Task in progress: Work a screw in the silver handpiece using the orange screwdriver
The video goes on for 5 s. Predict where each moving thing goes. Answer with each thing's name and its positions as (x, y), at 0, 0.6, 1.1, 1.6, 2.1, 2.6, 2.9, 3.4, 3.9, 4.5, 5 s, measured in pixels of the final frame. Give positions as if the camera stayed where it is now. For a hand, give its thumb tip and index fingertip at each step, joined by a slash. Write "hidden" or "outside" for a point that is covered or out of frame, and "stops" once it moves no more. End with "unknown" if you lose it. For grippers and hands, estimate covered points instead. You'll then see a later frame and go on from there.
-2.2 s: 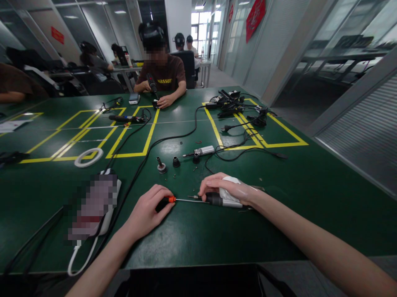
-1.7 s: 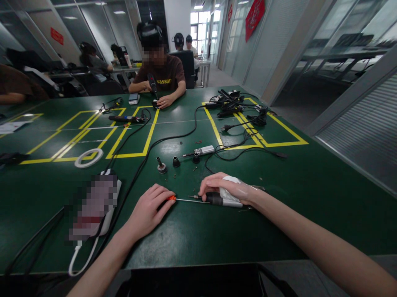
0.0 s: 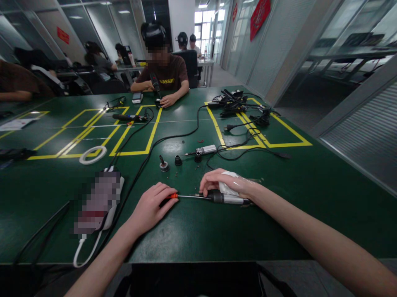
orange and black screwdriver: (178, 196) (177, 197) (178, 198) (177, 197) (173, 197) (168, 184) (182, 180) stops
left hand: (176, 198)/(178, 196) (175, 199)/(177, 198) (176, 200)/(180, 196) (175, 199)/(177, 200) (172, 196)/(173, 199) (167, 186)/(166, 186) (181, 180)/(178, 182) (200, 199)/(201, 197) (202, 200)/(205, 198) (203, 200)/(204, 199) (188, 195)/(192, 196)
right hand: (203, 179)/(202, 191) (204, 179)/(202, 191) (204, 180)/(202, 191) (203, 179)/(202, 191) (204, 180)/(202, 191) (209, 168)/(207, 178) (209, 169)/(207, 179) (207, 170)/(207, 181) (203, 173)/(209, 187) stops

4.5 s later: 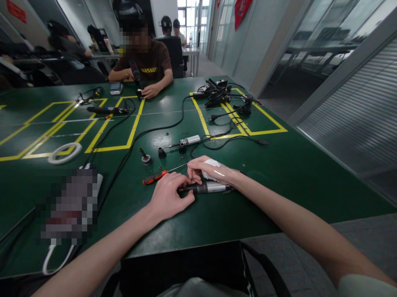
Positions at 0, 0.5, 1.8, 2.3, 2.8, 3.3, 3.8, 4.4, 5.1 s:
corded silver and black handpiece: (207, 187) (208, 189) (208, 189) (208, 188) (210, 186) (209, 189) (206, 190) (195, 196) (193, 195)
left hand: (188, 190)/(188, 190) (171, 187)/(176, 188) (168, 174)/(170, 177) (191, 193)/(194, 189) (192, 191)/(195, 188) (190, 193)/(193, 190) (189, 196)/(193, 191) (183, 202)/(186, 193) (188, 199)/(181, 208)
right hand: (184, 166)/(191, 179) (184, 166)/(191, 179) (185, 168)/(193, 182) (186, 162)/(193, 175) (238, 160)/(240, 174) (245, 149)/(244, 166) (242, 146)/(240, 161) (212, 162)/(214, 175) (245, 160)/(239, 176)

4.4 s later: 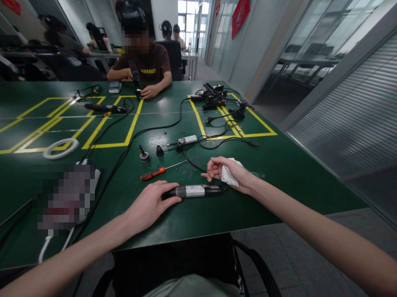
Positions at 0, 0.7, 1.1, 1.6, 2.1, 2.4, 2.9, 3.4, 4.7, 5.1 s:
orange and black screwdriver: (164, 170) (164, 170) (164, 170) (164, 170) (164, 170) (164, 170) (164, 170) (165, 169) (153, 191) (154, 191)
corded silver and black handpiece: (191, 191) (190, 190) (200, 189) (202, 190) (200, 191) stops
left hand: (180, 197)/(182, 190) (184, 194)/(177, 203) (189, 198)/(184, 190) (187, 197)/(191, 190) (188, 199)/(186, 191) (189, 197)/(185, 190) (175, 181)/(175, 175) (164, 172)/(164, 171) (148, 195)/(154, 191) (149, 194)/(156, 191)
right hand: (208, 160)/(210, 172) (238, 158)/(233, 174) (212, 154)/(208, 168) (201, 151)/(197, 166) (185, 172)/(191, 188) (181, 171)/(188, 188) (181, 170)/(188, 187) (179, 173)/(188, 189) (180, 168)/(189, 187) (181, 168)/(189, 188)

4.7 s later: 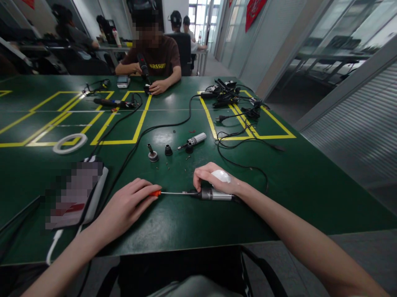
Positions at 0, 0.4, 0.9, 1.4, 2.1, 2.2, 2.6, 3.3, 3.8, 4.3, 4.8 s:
left hand: (156, 197)/(162, 192) (157, 196)/(164, 192) (157, 196)/(164, 192) (158, 197)/(165, 193) (160, 195)/(162, 195) (161, 193)/(161, 194) (158, 198)/(153, 198) (160, 200)/(160, 197) stops

